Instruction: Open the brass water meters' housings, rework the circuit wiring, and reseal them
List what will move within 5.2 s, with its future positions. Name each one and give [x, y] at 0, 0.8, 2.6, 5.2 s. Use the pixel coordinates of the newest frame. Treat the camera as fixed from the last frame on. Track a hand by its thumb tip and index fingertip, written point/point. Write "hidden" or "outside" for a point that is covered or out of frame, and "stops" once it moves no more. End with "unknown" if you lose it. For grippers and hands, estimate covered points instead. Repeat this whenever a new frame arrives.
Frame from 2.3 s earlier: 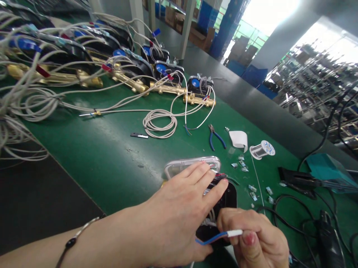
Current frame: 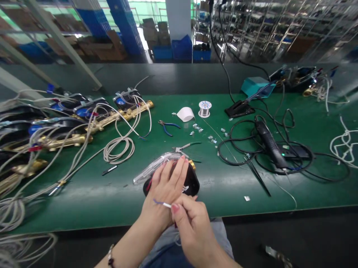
brass water meter with black housing: [176, 182] [183, 189] [185, 180] [177, 183]
grey cable with blue wire ends: [167, 205] [163, 219] [164, 235] [152, 243]
left hand: [190, 188]/[187, 162] [195, 198]/[198, 173] [200, 194]/[199, 167] [141, 191]/[149, 183]
right hand: [175, 208]/[178, 227] [169, 233]/[164, 211] [168, 252]/[164, 237] unknown

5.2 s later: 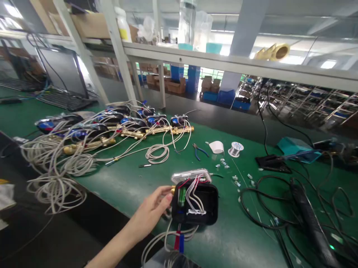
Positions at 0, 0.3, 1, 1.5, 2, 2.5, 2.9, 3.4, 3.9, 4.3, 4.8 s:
brass water meter with black housing: [195, 204] [196, 203] [196, 206] [198, 203] [179, 196] stops
clear lid with circuit board: [191, 176] [191, 176] [218, 191] [246, 206] [206, 236] [205, 227] [208, 227] [207, 225] [207, 227] stops
black tweezers: [283, 246] [283, 246] [283, 246] [283, 246] [283, 246] [283, 246] [294, 257] outside outside [237, 259] [229, 246]
left hand: [170, 192]/[174, 190] [176, 191]/[179, 197] [181, 192]/[184, 188] [183, 186]/[187, 183] [176, 199]/[170, 183] outside/[218, 257] outside/[220, 259] [217, 264]/[225, 254] [217, 264]/[225, 253] [217, 265]/[225, 255] [215, 262]/[226, 255]

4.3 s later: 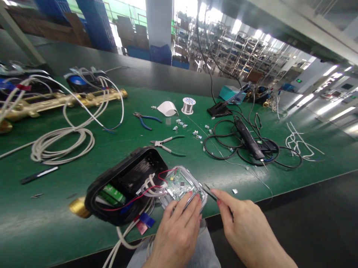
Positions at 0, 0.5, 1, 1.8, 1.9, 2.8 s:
black tweezers: [214, 197] [204, 193] [204, 189] [206, 183] [204, 183] hidden
right hand: [221, 201]/[210, 193] [222, 210]/[210, 196] [223, 202]/[212, 198] [217, 190]/[209, 192] [220, 200]/[212, 198] unknown

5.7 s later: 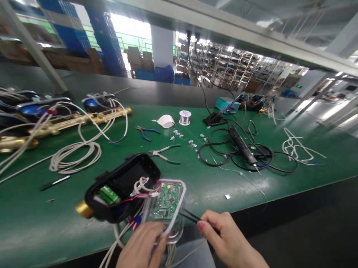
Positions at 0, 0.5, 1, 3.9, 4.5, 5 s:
brass water meter with black housing: [122, 188] [122, 188] [122, 188] [122, 188] [130, 188] [117, 192]
clear lid with circuit board: [165, 208] [166, 207] [166, 204] [170, 209] [151, 230] [151, 230]
black tweezers: [193, 217] [239, 177] [235, 196] stops
white rubber gasket ring: [178, 205] hidden hidden [120, 192] [125, 192] [126, 195]
right hand: [203, 223]/[208, 238] [239, 183]/[237, 174] [181, 188]/[154, 198] [171, 200]/[170, 178] [160, 170]/[156, 173] [150, 178]/[149, 165]

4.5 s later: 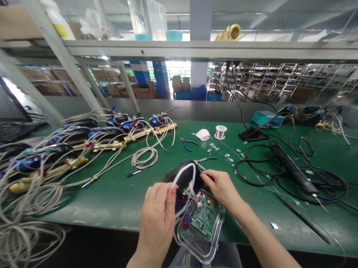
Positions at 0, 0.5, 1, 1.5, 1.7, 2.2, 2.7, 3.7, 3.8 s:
brass water meter with black housing: [183, 185] [181, 184] [180, 185] [180, 185] [178, 185] [176, 188] [178, 188] stops
left hand: [174, 191]/[178, 190] [178, 191]/[181, 179] [165, 182]/[162, 185] [163, 179]/[162, 176] [163, 177]/[166, 172] [159, 187]/[158, 193] [164, 176]/[165, 175] [171, 209]/[162, 188] [174, 210]/[163, 187]
right hand: [202, 176]/[198, 178] [198, 180]/[197, 169] [199, 168]/[197, 171] [195, 167]/[193, 162] [195, 168]/[190, 164] [196, 171]/[193, 165] [193, 166]/[189, 164] [199, 190]/[194, 179] [198, 193]/[194, 179]

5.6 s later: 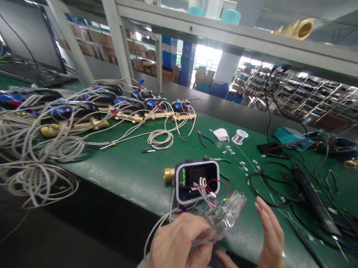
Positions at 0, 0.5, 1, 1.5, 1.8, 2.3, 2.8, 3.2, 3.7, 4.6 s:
brass water meter with black housing: [197, 182] [196, 181] [189, 184] [189, 186] [193, 184] [193, 184] [194, 184] [201, 196] [205, 175] [208, 177]
clear lid with circuit board: hidden [218, 213] [204, 192] [201, 189] [208, 191] [207, 189] [205, 187] [201, 171] [206, 146] [220, 156]
white rubber gasket ring: [197, 182] [196, 181] [187, 185] [187, 185] [193, 180] [192, 182] [189, 189] [200, 202] [206, 178] [208, 180]
right hand: [226, 240]/[262, 210] [212, 212]/[235, 182] [224, 207]/[201, 164] [215, 204]/[195, 184] [216, 209]/[205, 197] [213, 205]/[204, 197] [216, 202]/[203, 191] [213, 182]/[207, 167] [213, 156]/[211, 146] [214, 171]/[222, 148]

